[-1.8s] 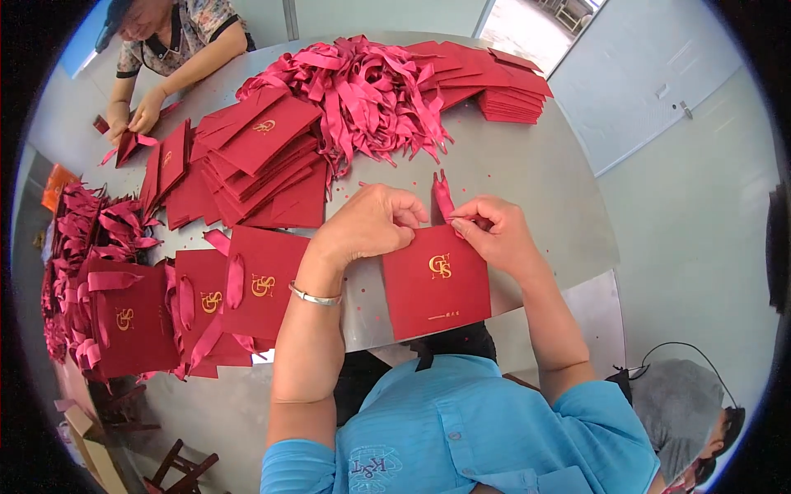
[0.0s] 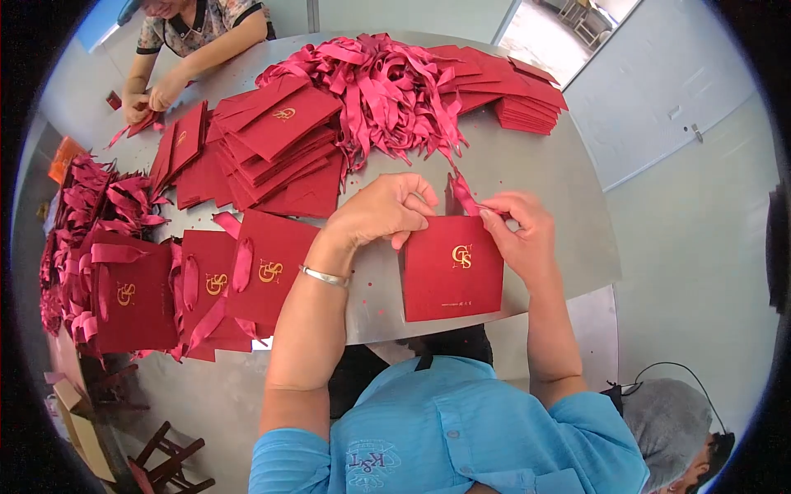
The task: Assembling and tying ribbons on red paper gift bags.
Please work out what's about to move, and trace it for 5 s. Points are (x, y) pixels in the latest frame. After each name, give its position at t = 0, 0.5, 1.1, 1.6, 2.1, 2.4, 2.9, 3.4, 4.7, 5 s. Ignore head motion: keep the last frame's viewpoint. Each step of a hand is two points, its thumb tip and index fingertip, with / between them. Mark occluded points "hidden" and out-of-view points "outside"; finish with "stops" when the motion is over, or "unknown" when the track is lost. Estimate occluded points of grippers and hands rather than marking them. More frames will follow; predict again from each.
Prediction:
pink satin ribbon: (463, 195) (456, 182) (456, 178) (457, 176) (457, 175) (458, 175) (461, 178) (462, 189) (463, 194) (464, 196)
left hand: (425, 227)/(432, 206) (430, 219)/(437, 199) (432, 215)/(436, 191) (432, 220)/(438, 193) (439, 225)/(443, 197) (440, 224)/(442, 199) (443, 224)/(446, 212) (446, 218)/(445, 222) stops
right hand: (483, 213)/(484, 206) (459, 203)/(458, 196) (461, 200)/(462, 191) (456, 200)/(459, 194) (457, 200)/(460, 193) (457, 201)/(461, 194) (458, 201)/(462, 196) (469, 217)/(466, 209) (465, 231)/(466, 232) (464, 233)/(465, 232)

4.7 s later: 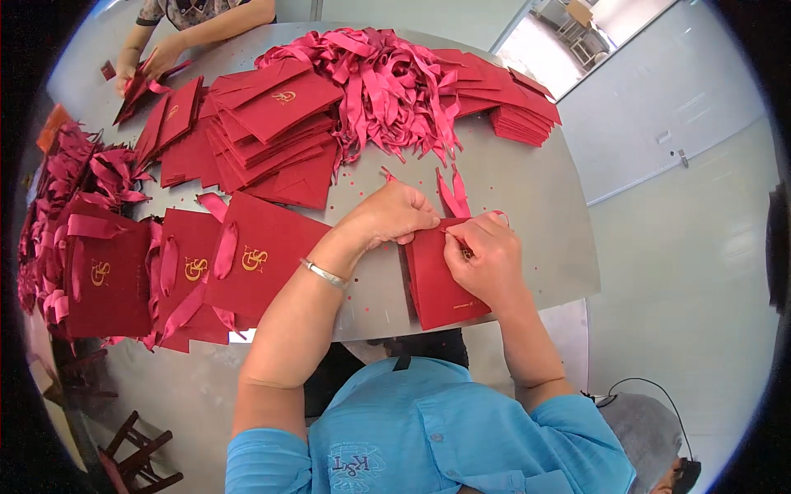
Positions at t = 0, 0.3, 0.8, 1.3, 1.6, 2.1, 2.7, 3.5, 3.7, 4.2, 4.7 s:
red paper gift bag with gold logo: (452, 275) (452, 277) (450, 278) (448, 276) (448, 277) (447, 273) (460, 289) (465, 299) (463, 297) (460, 294) (461, 290)
pink satin ribbon: (459, 198) (459, 199) (461, 196) (462, 191) (461, 191) (463, 191) (475, 273) (468, 299) (467, 291) (462, 276) (470, 244)
left hand: (440, 222)/(434, 229) (439, 223)/(434, 229) (438, 223)/(433, 230) (434, 222)/(426, 232) (433, 221)/(427, 228) (432, 221)/(429, 224) (440, 246)/(443, 244) (438, 270)/(455, 266) (437, 273)/(453, 266) (442, 258)/(444, 242) (451, 240)/(442, 228)
right hand: (457, 235)/(458, 235) (456, 236)/(457, 235) (451, 237)/(454, 238) (447, 240)/(446, 238) (443, 234)/(449, 230) (451, 230)/(453, 227) (458, 237)/(432, 226) (457, 252)/(428, 233) (454, 248)/(427, 231) (450, 245)/(424, 228) (448, 241)/(428, 227)

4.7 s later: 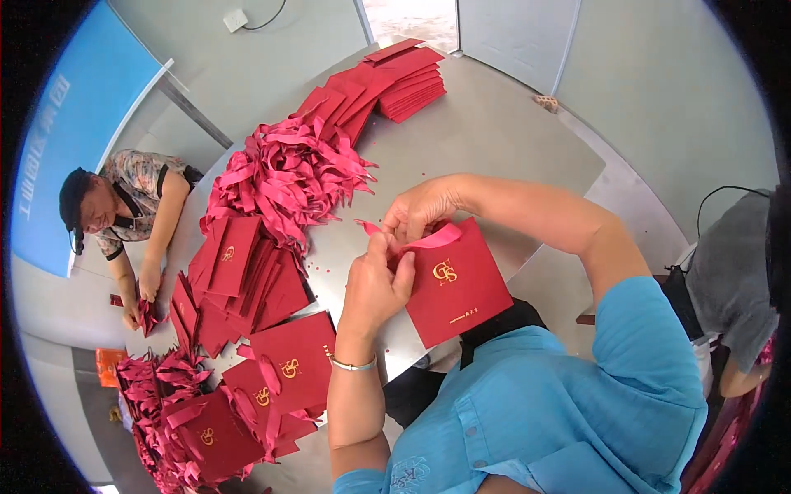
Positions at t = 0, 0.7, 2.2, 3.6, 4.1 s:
red paper gift bag with gold logo: (454, 283) (454, 284) (446, 300) (436, 290) (435, 285)
pink satin ribbon: (433, 241) (428, 251) (421, 269) (405, 256) (405, 251)
left hand: (408, 255)/(393, 253) (405, 274)/(409, 274) (392, 283)/(386, 270) (383, 266)/(377, 256) (386, 272)/(368, 271)
right hand: (415, 251)/(394, 253) (413, 255)/(390, 254) (378, 208)/(375, 208) (411, 239)/(415, 235) (405, 237)/(412, 232)

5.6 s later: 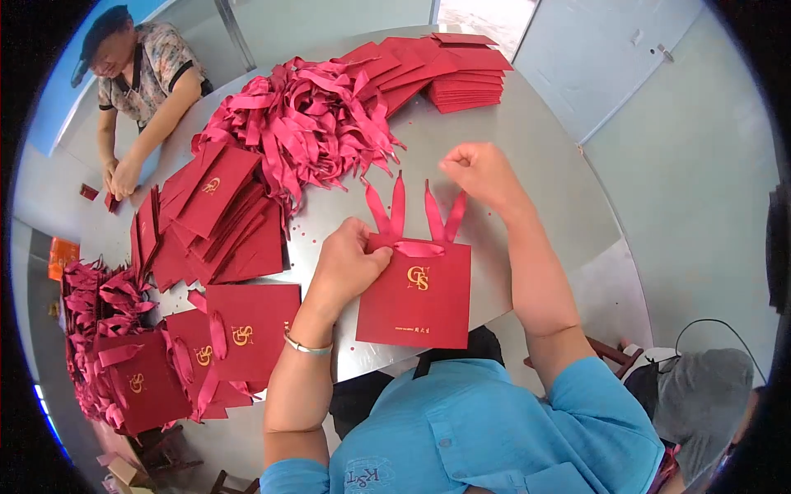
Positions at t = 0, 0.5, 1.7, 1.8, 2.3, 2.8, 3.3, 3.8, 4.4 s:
pink satin ribbon: (418, 248) (419, 249) (389, 244) (389, 245) (402, 248) (413, 245) (411, 245) (411, 243) (401, 240)
left hand: (382, 249)/(368, 240) (386, 257)/(368, 241) (392, 271)/(370, 253) (392, 272)/(371, 255) (393, 271)/(372, 257) (407, 272)/(410, 261) (415, 277)/(427, 259) (417, 276)/(425, 260) (366, 232)/(351, 235)
right hand: (442, 167)/(448, 168) (434, 188)/(443, 189) (401, 250)/(404, 243) (401, 251)/(405, 245) (410, 231)/(412, 230) (427, 227)/(442, 222) (429, 210)/(443, 207) (421, 206)/(438, 203) (403, 209)/(405, 199)

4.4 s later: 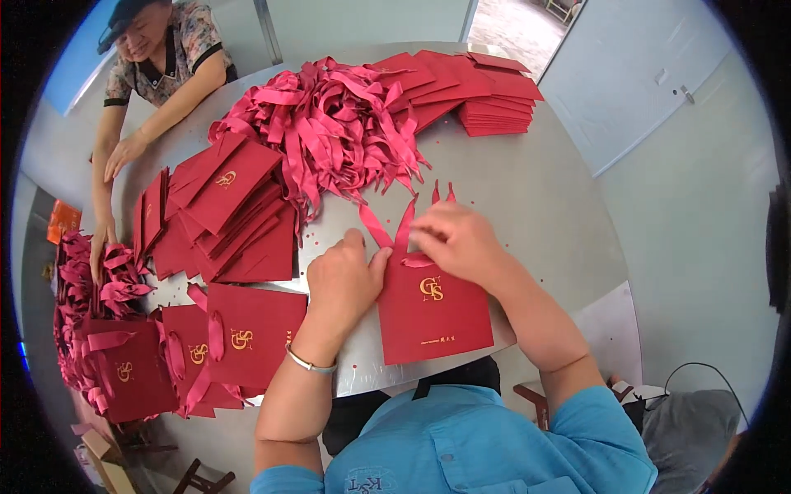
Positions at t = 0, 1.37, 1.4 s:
red paper gift bag with gold logo: (434, 306) (457, 312) (457, 312)
pink satin ribbon: (418, 261) (436, 268) (436, 268)
left hand: (382, 249)/(366, 249) (415, 274)/(409, 263) (416, 273)/(411, 263)
right hand: (423, 229)/(426, 219) (417, 247)/(412, 218) (418, 247)/(412, 217)

